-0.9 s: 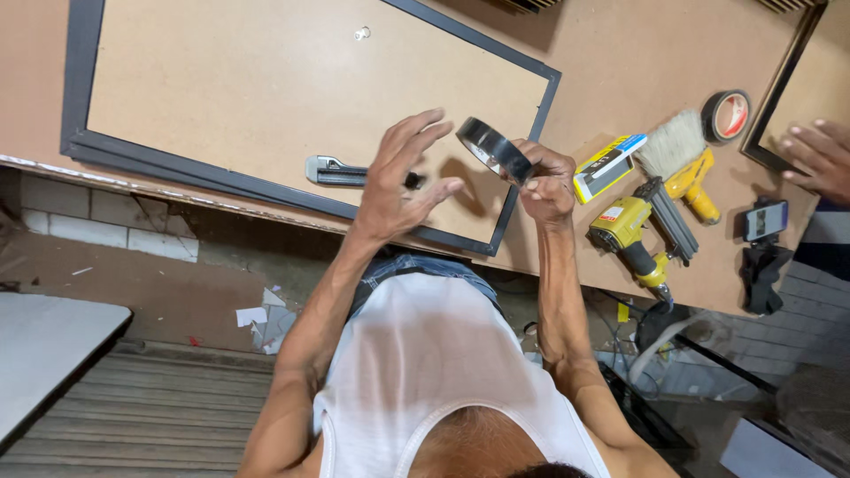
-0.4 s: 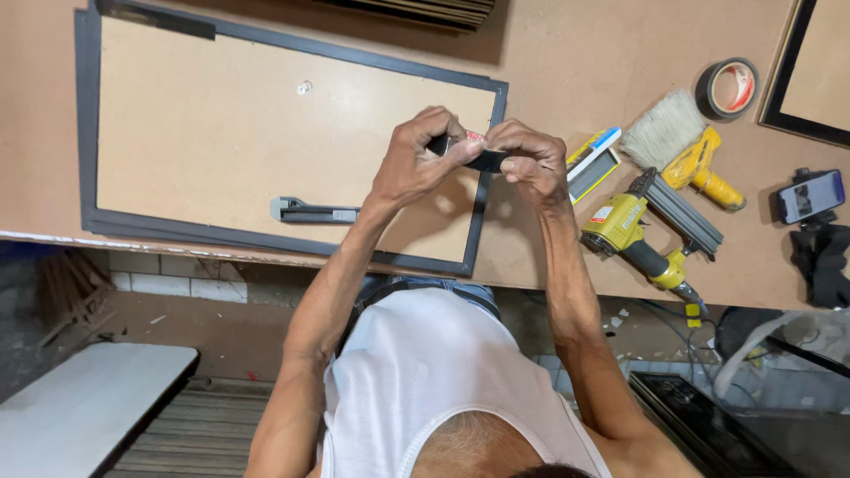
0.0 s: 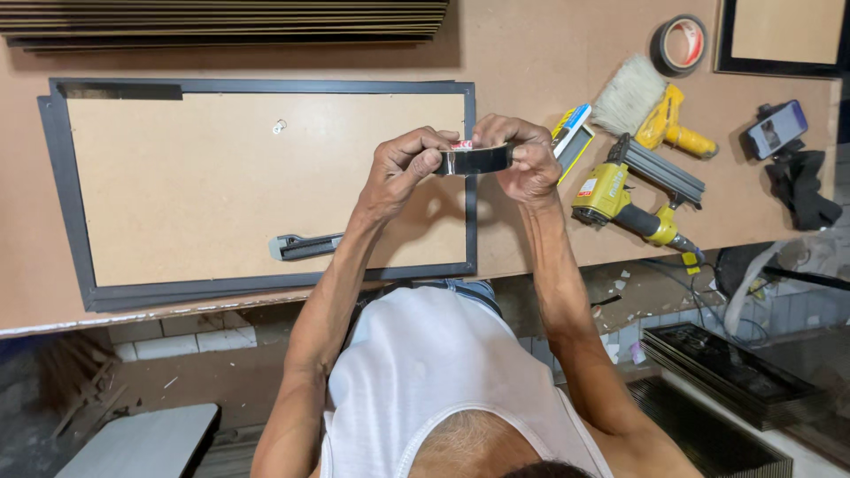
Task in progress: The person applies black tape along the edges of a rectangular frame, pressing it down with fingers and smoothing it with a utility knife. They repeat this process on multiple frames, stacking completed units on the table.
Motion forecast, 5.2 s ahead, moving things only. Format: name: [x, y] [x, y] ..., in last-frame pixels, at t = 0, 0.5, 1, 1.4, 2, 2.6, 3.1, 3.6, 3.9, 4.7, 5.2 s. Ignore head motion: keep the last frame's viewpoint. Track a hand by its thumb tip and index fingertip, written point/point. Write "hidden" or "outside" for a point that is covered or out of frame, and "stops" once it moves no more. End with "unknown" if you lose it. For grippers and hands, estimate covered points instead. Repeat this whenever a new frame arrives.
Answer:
roll of black tape: [473, 157] [453, 160] [480, 176] [470, 182] [451, 180] [468, 197] [463, 194] [429, 227] [429, 228] [443, 238] [447, 245]
left hand: [439, 153]/[450, 156] [452, 167]/[446, 163] [457, 205]/[465, 177] [445, 206]/[454, 183] [458, 190]/[433, 189] [444, 213]/[453, 203] [436, 205]/[451, 190] [422, 178]/[422, 205] [430, 176]/[421, 207] [445, 186]/[438, 213] [453, 191]/[442, 217]
right hand: [520, 158]/[497, 154] [485, 166]/[485, 160] [542, 161]/[513, 165] [515, 182]/[505, 169] [473, 189]/[480, 174] [524, 181]/[500, 184] [516, 182]/[488, 181] [460, 248]/[459, 216] [455, 248]/[459, 225] [475, 247]/[480, 228] [476, 255]/[484, 244]

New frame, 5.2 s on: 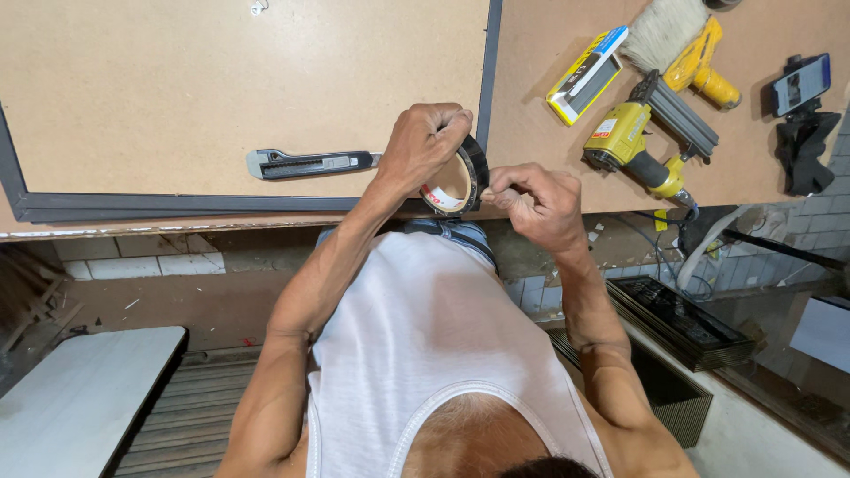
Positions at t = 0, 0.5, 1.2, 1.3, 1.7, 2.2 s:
roll of black tape: [453, 175] [452, 174] [456, 170] [454, 169] [459, 162] [461, 138]
left hand: [466, 112]/[449, 142] [466, 110]/[451, 143] [467, 110]/[452, 138] [465, 108]/[447, 139] [467, 107]/[449, 138] [451, 97]/[448, 86]
right hand: [485, 188]/[496, 177] [491, 185]/[497, 174] [498, 170]/[501, 160] [495, 167]/[500, 159] [503, 161]/[502, 155] [490, 132]/[491, 129]

